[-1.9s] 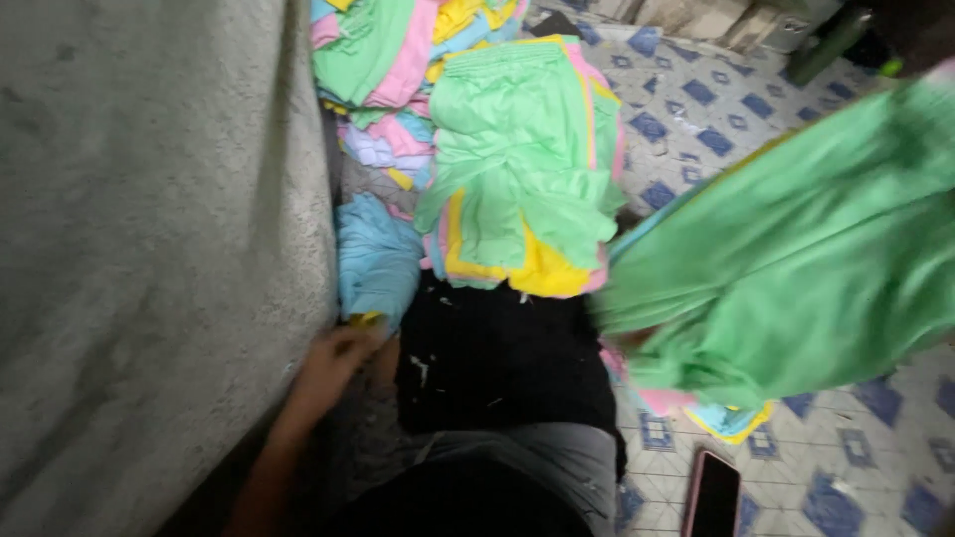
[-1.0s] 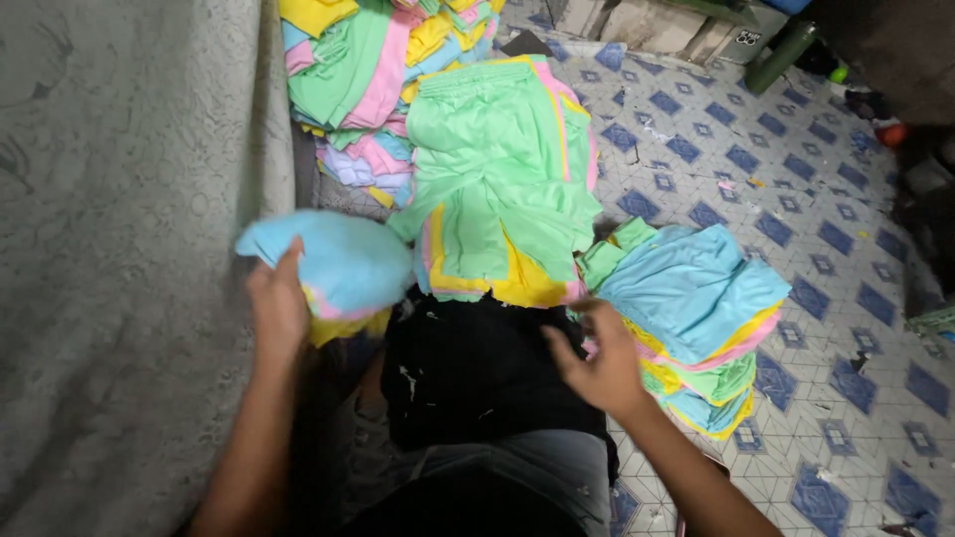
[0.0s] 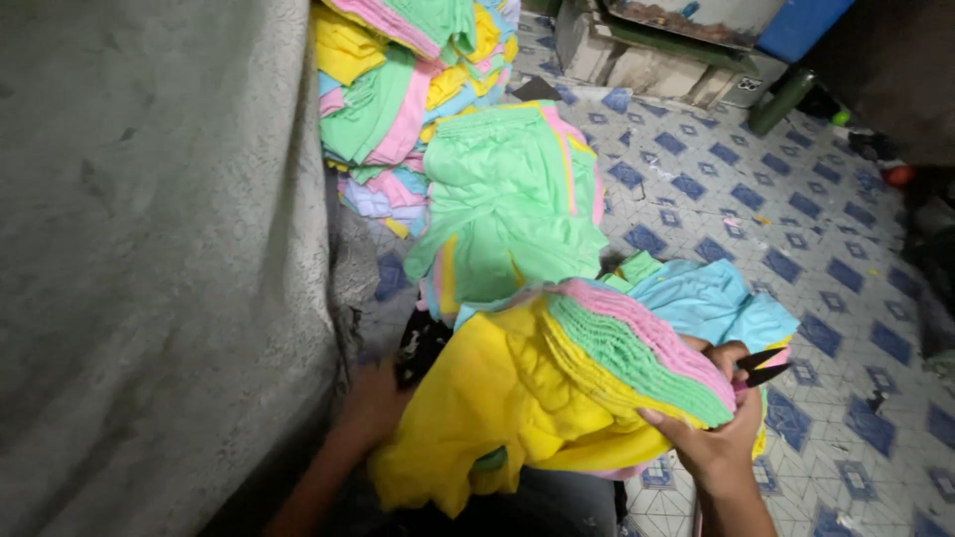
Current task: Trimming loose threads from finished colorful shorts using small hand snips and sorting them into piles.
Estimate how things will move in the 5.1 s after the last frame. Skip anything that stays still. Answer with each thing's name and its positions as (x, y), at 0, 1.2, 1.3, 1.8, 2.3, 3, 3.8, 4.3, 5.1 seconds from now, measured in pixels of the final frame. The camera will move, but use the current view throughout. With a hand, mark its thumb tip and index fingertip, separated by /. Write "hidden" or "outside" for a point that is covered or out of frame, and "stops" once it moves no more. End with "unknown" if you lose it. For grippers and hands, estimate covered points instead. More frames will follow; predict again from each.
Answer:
stack of shorts with yellow and blue outer layers: (552, 388) (550, 455) (569, 456) (534, 469) (533, 453) (553, 449) (552, 448) (556, 450) (557, 457)
pink-handled thread snips: (754, 371) (612, 351) hidden hidden hidden (685, 446) (625, 452) (618, 453) (624, 447)
left hand: (427, 372)/(400, 359) (585, 448)/(568, 390) (598, 497)/(559, 416) (566, 464)/(531, 424) (581, 430)/(562, 409) (583, 417)/(552, 416) (584, 429)/(540, 408) (585, 434)/(547, 413) (589, 447)/(558, 416)
right hand: (645, 409)/(715, 386) (572, 457)/(619, 398) (578, 499)/(604, 420) (606, 468)/(601, 389) (634, 408)/(644, 373) (668, 452)/(651, 430) (606, 463)/(617, 436) (599, 460)/(614, 445) (604, 450)/(624, 435)

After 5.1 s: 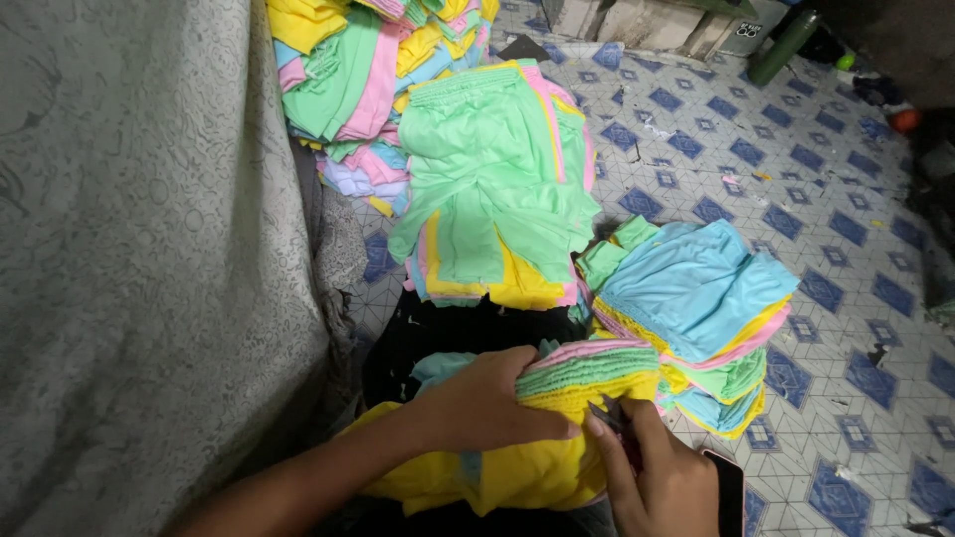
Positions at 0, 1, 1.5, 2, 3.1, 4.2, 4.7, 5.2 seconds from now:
stack of shorts with yellow and blue outer layers: (537, 445) (551, 424) (556, 431) (560, 433) (560, 432) hidden (746, 306) (631, 271)
pink-handled thread snips: (615, 424) (627, 425) (621, 423) (627, 428) (625, 430) hidden hidden (741, 155)
left hand: (574, 431)/(543, 398) (568, 440)/(544, 398) (547, 439)/(536, 397) (522, 409)/(538, 395) (522, 435)/(540, 395) (807, 109)/(889, 56) (609, 274)/(657, 232) (547, 208)/(541, 135)
right hand: (594, 428)/(615, 411) (609, 422)/(611, 428) (595, 426)/(613, 445) (605, 434)/(627, 453) (606, 437)/(620, 449) unknown

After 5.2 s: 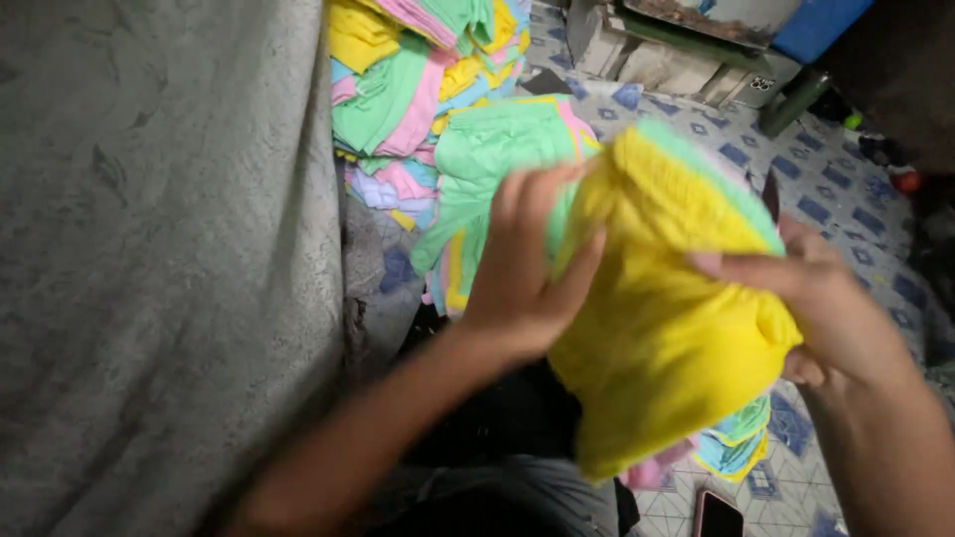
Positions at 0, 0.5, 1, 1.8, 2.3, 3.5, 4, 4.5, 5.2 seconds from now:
stack of shorts with yellow and blue outer layers: (671, 298) (598, 364) (610, 435) (575, 411) stops
pink-handled thread snips: (773, 201) hidden hidden (592, 457) (534, 436) (511, 425) (510, 425) (523, 427) (521, 409)
left hand: (593, 235)/(594, 169) (537, 346)/(510, 280) (491, 389)/(478, 385) (404, 416)/(403, 405) (484, 395)/(476, 402) (483, 395)/(461, 413) (483, 402)/(459, 419) (514, 365)/(492, 383) (499, 365)/(484, 387)
right hand: (691, 259)/(777, 215) (703, 447)/(684, 423) (695, 463)/(699, 468) (591, 423)/(578, 443) (534, 415)/(527, 441) (515, 405)/(501, 432) (512, 405)/(502, 430) (527, 403)/(512, 431) (524, 384)/(518, 408)

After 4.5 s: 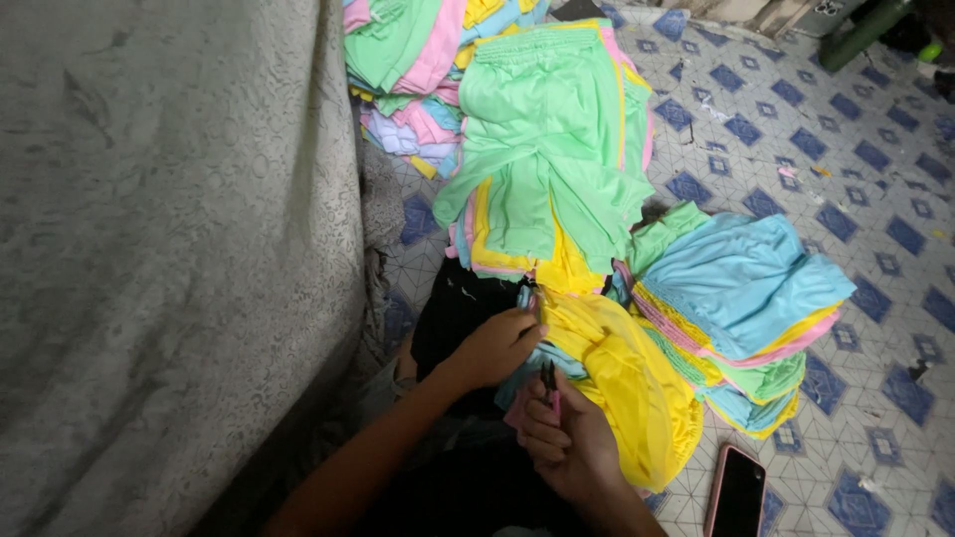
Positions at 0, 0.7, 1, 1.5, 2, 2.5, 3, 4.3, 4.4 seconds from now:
stack of shorts with yellow and blue outer layers: (612, 380) (612, 380) (612, 380) (612, 380) (612, 380) (617, 380) (615, 381) (592, 383) (589, 381)
pink-handled thread snips: (551, 389) (548, 369) (553, 369) (540, 363) (542, 363) (547, 368) (550, 353) (657, 385) (659, 395)
left hand: (543, 326)/(519, 344) (527, 327)/(511, 348) (552, 330)/(549, 334) (536, 331)/(517, 350) (533, 294)/(528, 299) (542, 297)/(527, 319) (539, 313)/(526, 339) (533, 311)/(540, 307) (553, 328)/(557, 329)
right hand: (556, 365)/(540, 393) (552, 345)/(545, 369) (559, 348)/(543, 368) (545, 344)/(533, 368) (548, 343)/(537, 369) (552, 347)/(540, 370) (554, 331)/(539, 353) (623, 372)/(633, 361) (627, 370)/(642, 368)

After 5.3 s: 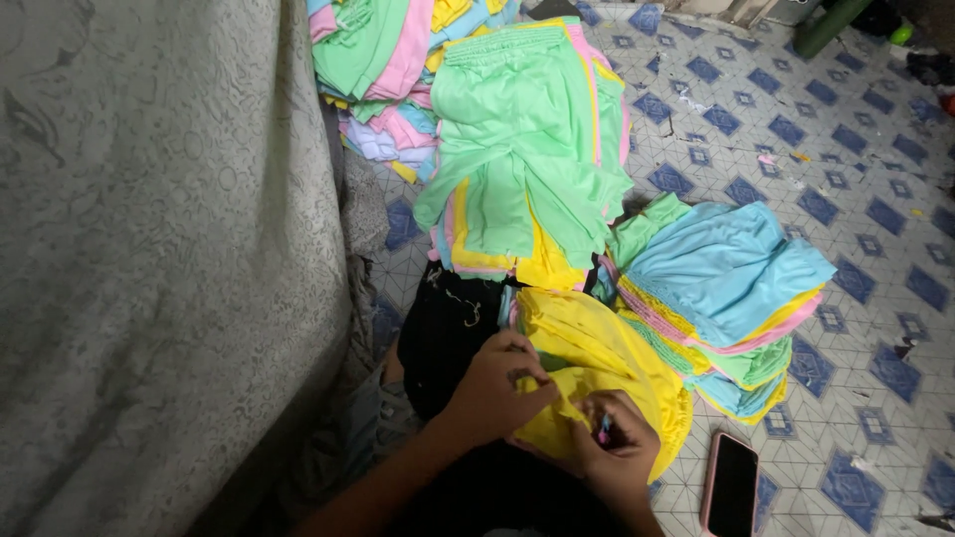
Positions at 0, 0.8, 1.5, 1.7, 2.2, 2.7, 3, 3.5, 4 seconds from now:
pink-handled thread snips: (603, 430) (568, 408) (544, 403) (542, 405) (596, 390) (540, 417) (544, 404) (542, 402) (533, 409)
left hand: (553, 389)/(543, 389) (535, 373)/(527, 384) (525, 359)/(509, 374) (525, 359)/(509, 372) (514, 381)/(507, 380) (506, 365)/(494, 381) (510, 370)/(497, 389) stops
right hand: (573, 415)/(576, 412) (531, 406)/(542, 408) (544, 378)/(527, 406) (543, 377)/(528, 410) (600, 369)/(583, 387) (538, 394)/(535, 428) (543, 380)/(533, 406) (541, 377)/(537, 408) (536, 388)/(527, 417)

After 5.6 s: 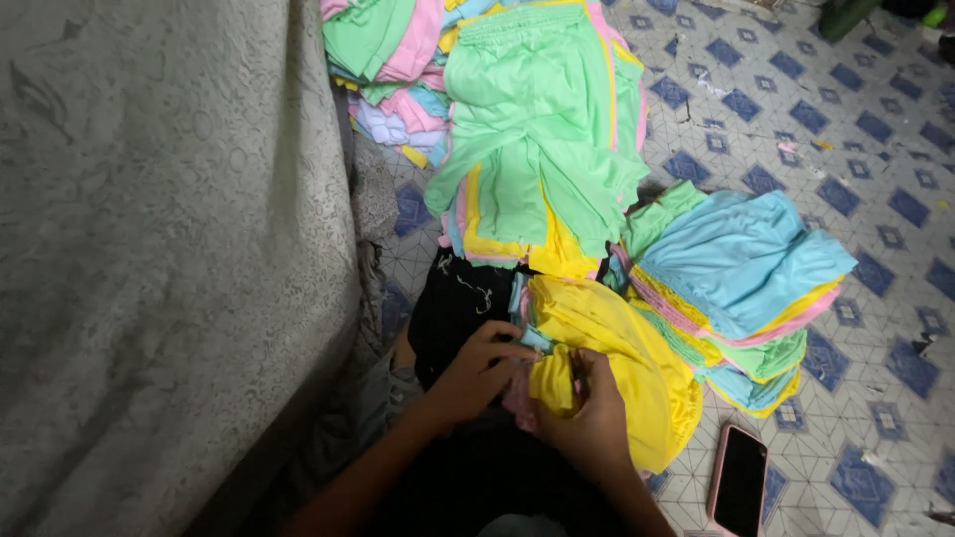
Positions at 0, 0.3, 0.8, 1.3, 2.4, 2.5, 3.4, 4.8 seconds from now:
pink-handled thread snips: (577, 380) (624, 360) (634, 360) (608, 416) (675, 389) (667, 386) (609, 419) (617, 397)
left hand: (510, 361)/(535, 360) (529, 372)/(528, 357) (533, 389)/(527, 384) (517, 360)/(512, 365) (569, 383)/(596, 361) (613, 397)/(636, 372) (538, 361)/(505, 375) (533, 391)/(523, 412)
right hand: (530, 402)/(571, 359) (606, 397)/(611, 351) (620, 401)/(626, 357) (616, 384)/(603, 398) (656, 377)/(657, 374) (641, 387)/(643, 380) (594, 389)/(583, 397) (624, 370)/(604, 393)

